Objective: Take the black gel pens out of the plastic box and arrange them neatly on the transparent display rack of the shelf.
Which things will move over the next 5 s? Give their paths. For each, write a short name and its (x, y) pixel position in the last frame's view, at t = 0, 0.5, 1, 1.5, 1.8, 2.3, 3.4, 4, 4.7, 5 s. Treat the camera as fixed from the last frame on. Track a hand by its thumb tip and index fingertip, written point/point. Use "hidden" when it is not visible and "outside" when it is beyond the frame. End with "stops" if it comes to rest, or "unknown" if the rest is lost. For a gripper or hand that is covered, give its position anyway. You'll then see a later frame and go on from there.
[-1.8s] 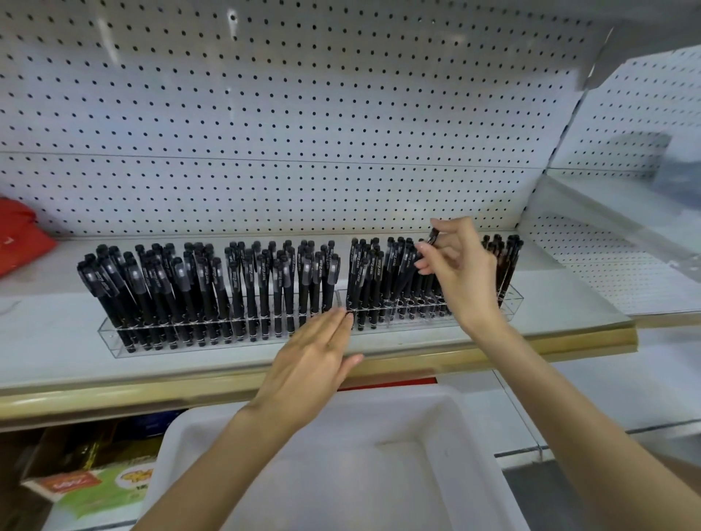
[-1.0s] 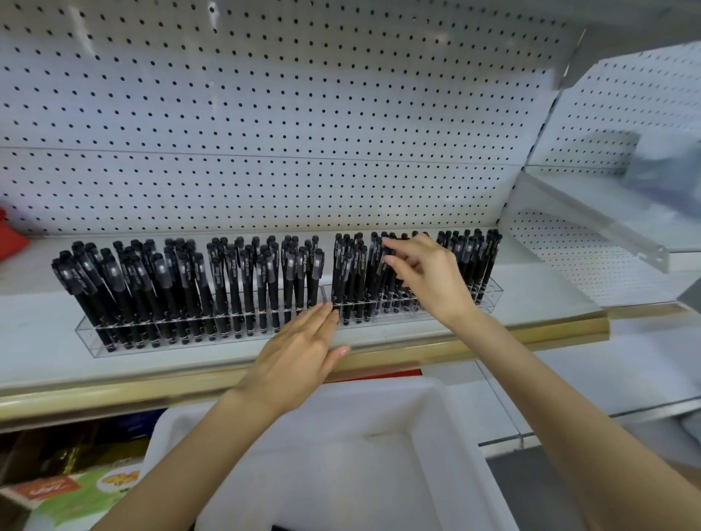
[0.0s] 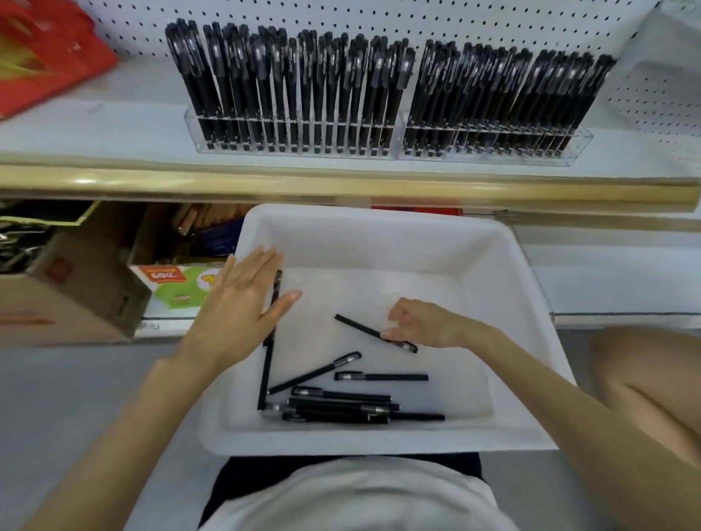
bunch of black gel pens: (345, 392) (347, 394) (345, 403) (347, 409) (360, 383) (378, 295) (364, 256) (385, 249) (395, 185) (391, 183)
black gel pen: hidden hidden hidden hidden hidden hidden (458, 329) (476, 238) (483, 127) (475, 119)
left hand: (296, 292)/(280, 251) (282, 318)/(265, 275) (282, 312)/(263, 278) (278, 317)/(263, 280) (283, 312)/(265, 282) (331, 246)/(328, 238) (373, 209)/(384, 222) (413, 203)/(426, 190) (423, 137)/(435, 112) (419, 135)/(431, 115)
right hand: (381, 334)/(390, 320) (330, 368)/(341, 363) (321, 398)/(357, 397) (321, 416)/(353, 415) (330, 390)/(335, 392) (358, 271)/(364, 294) (420, 265)/(401, 297) (471, 197)/(463, 207) (512, 81)/(497, 62) (511, 73)/(511, 56)

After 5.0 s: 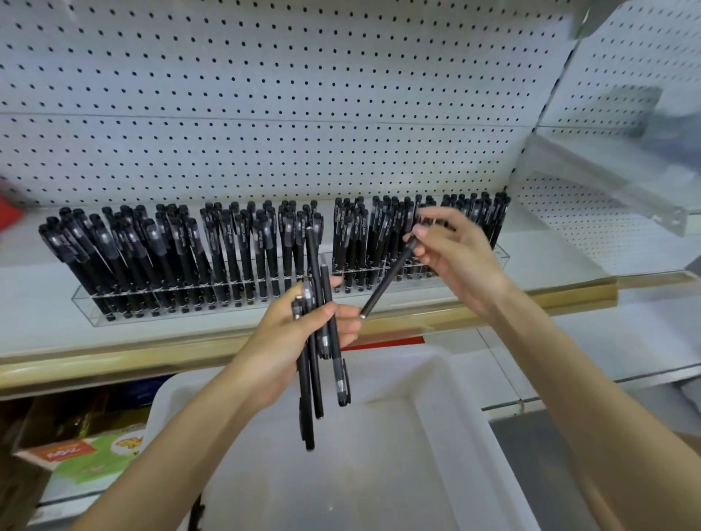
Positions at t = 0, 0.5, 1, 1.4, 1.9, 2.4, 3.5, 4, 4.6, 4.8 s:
bunch of black gel pens: (318, 339) (311, 347) (305, 353) (306, 357) (346, 342) (349, 355) (328, 352) (336, 344) (322, 351) (325, 356)
black gel pen: (392, 272) (415, 223) (402, 240) (392, 243) hidden hidden hidden hidden hidden hidden
black gel pen: hidden hidden hidden hidden hidden (375, 333) (434, 265) (442, 229) (423, 222) (417, 229)
left hand: (334, 306)/(345, 281) (325, 309)/(337, 289) (319, 314)/(334, 294) (322, 319)/(335, 300) (366, 318)/(383, 314) (377, 321)/(391, 319) (348, 309)/(367, 295) (356, 302)/(373, 290) (342, 307)/(359, 296) (344, 310)/(360, 298)
right hand: (416, 232)/(415, 213) (442, 194)/(445, 186) (417, 204)/(419, 197) (406, 217)/(403, 195) (388, 256)/(376, 259) (390, 282)/(390, 293) (431, 277)/(415, 275) (462, 213)/(456, 215) (432, 195)/(453, 177) (421, 203)/(444, 185)

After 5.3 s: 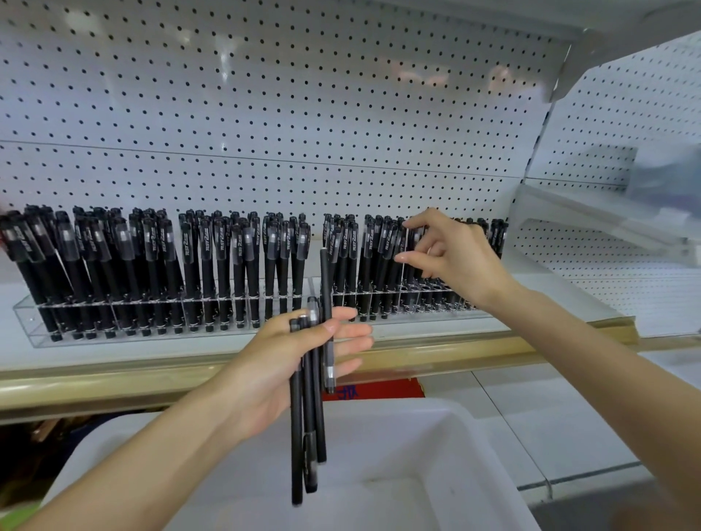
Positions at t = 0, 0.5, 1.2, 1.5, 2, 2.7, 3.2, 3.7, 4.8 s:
bunch of black gel pens: (311, 383) (320, 359) (290, 363) (287, 376) (322, 399) (333, 422) (338, 426) (338, 418) (328, 408)
black gel pen: hidden (313, 292) (326, 315) (323, 308) (366, 295) (431, 237) (422, 261) (413, 269) hidden
left hand: (338, 325)/(359, 314) (330, 294)/(350, 281) (284, 283)/(303, 275) (282, 293)/(296, 286) (315, 311)/(327, 301) (336, 339)/(356, 324) (347, 340)/(369, 329) (343, 334)/(365, 324) (325, 317)/(343, 305)
right hand: (397, 255)/(406, 226) (363, 321)/(363, 348) (355, 362)/(382, 351) (376, 310)/(374, 319) (417, 277)/(407, 265) (456, 200)/(480, 187) (426, 227)/(440, 218) (423, 225)/(425, 207) (378, 384)/(386, 389)

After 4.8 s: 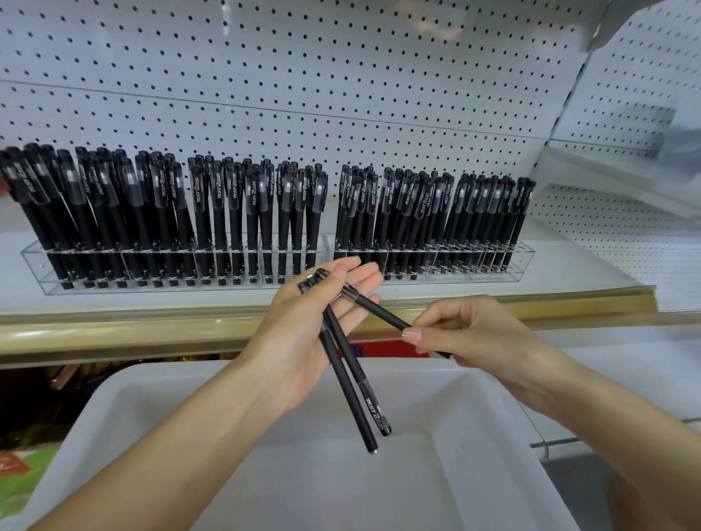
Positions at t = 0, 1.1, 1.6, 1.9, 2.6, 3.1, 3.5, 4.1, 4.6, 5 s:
bunch of black gel pens: (346, 361) (358, 368) (354, 373) (352, 371) (351, 351) (363, 346) (369, 359) hidden hidden hidden
black gel pen: (381, 313) (498, 198) (468, 189) (458, 203) (446, 226) (443, 225) (443, 225) hidden hidden hidden
black gel pen: hidden hidden hidden hidden hidden hidden hidden (442, 304) (456, 287) (471, 280)
black gel pen: hidden hidden hidden hidden hidden hidden hidden (383, 323) (368, 293) (366, 303)
left hand: (344, 270)/(362, 259) (362, 282)/(379, 275) (357, 285)/(374, 277) (354, 283)/(372, 274) (341, 259)/(362, 253) (357, 257)/(380, 244) (371, 255)/(387, 251) (344, 282)/(349, 278) (323, 265)/(320, 260) (333, 260)/(340, 247)
right hand: (398, 339)/(406, 344) (500, 176)/(523, 119) (473, 172)/(486, 123) (462, 181)/(469, 137) (460, 191)/(452, 181) (368, 327)/(364, 345) (350, 369)/(361, 379) (426, 300)/(407, 303) (437, 271)/(414, 266) (461, 291)/(440, 277)

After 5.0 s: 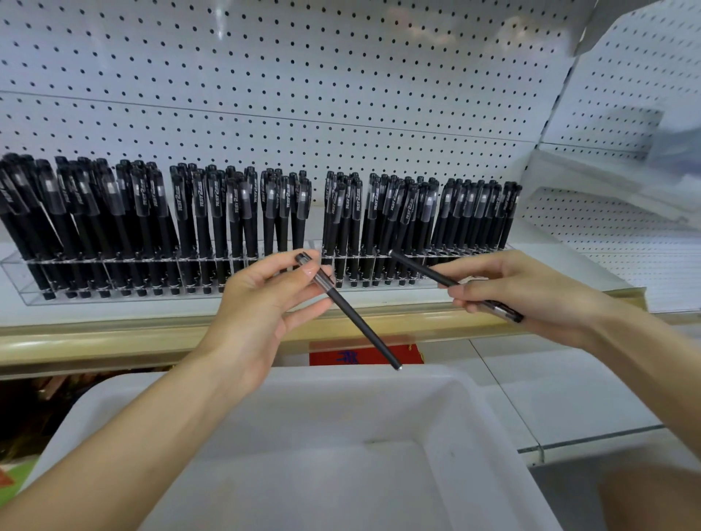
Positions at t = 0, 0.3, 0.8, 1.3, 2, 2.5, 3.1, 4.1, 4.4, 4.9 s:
black gel pen: (456, 286) (452, 253) (472, 223) (464, 201) (445, 227) hidden hidden hidden hidden hidden
black gel pen: (349, 311) (366, 301) (375, 301) (369, 307) (399, 280) (436, 299) (477, 204) (453, 226) hidden hidden
left hand: (315, 267)/(323, 254) (335, 255)/(341, 235) (362, 249)/(358, 235) (364, 252)/(361, 238) (386, 228)/(384, 214) (407, 245)/(412, 234) (405, 294)/(388, 259) (388, 309)/(375, 279) (352, 362)/(347, 307) outside/(69, 489)
right hand: (446, 297)/(425, 283) (463, 247)/(469, 247) (491, 186)/(501, 160) (481, 175)/(494, 153) (436, 218)/(432, 229) (414, 282)/(410, 246) (489, 170)/(488, 142) (454, 219)/(457, 169) (447, 244)/(437, 191) outside/(167, 525)

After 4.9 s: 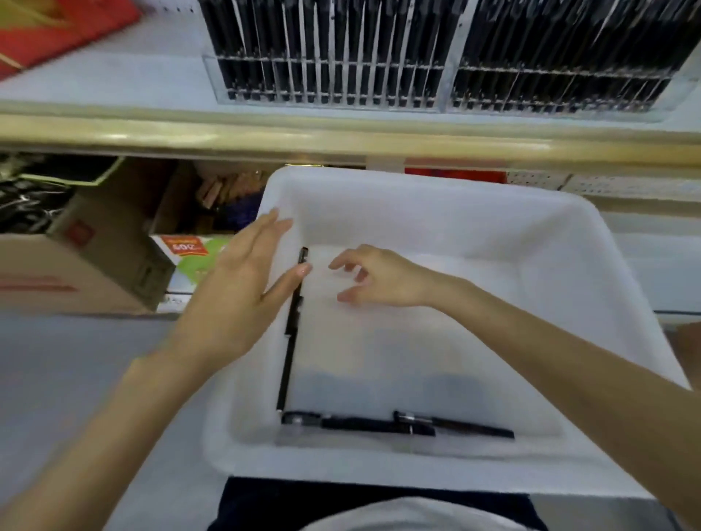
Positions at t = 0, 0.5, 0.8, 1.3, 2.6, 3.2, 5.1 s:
black gel pen: (297, 291) (296, 297) (303, 307) (322, 348) (353, 338) (337, 345) hidden
left hand: (307, 266)/(292, 214) (286, 273)/(278, 227) (281, 271)/(274, 232) (291, 263)/(283, 228) (291, 271)/(287, 229) (327, 271)/(299, 224) (410, 239)/(387, 169)
right hand: (337, 296)/(330, 269) (321, 277)/(297, 282) (327, 291)/(298, 293) (329, 342)/(300, 346) (376, 359)/(384, 354) (318, 366)/(329, 340) unknown

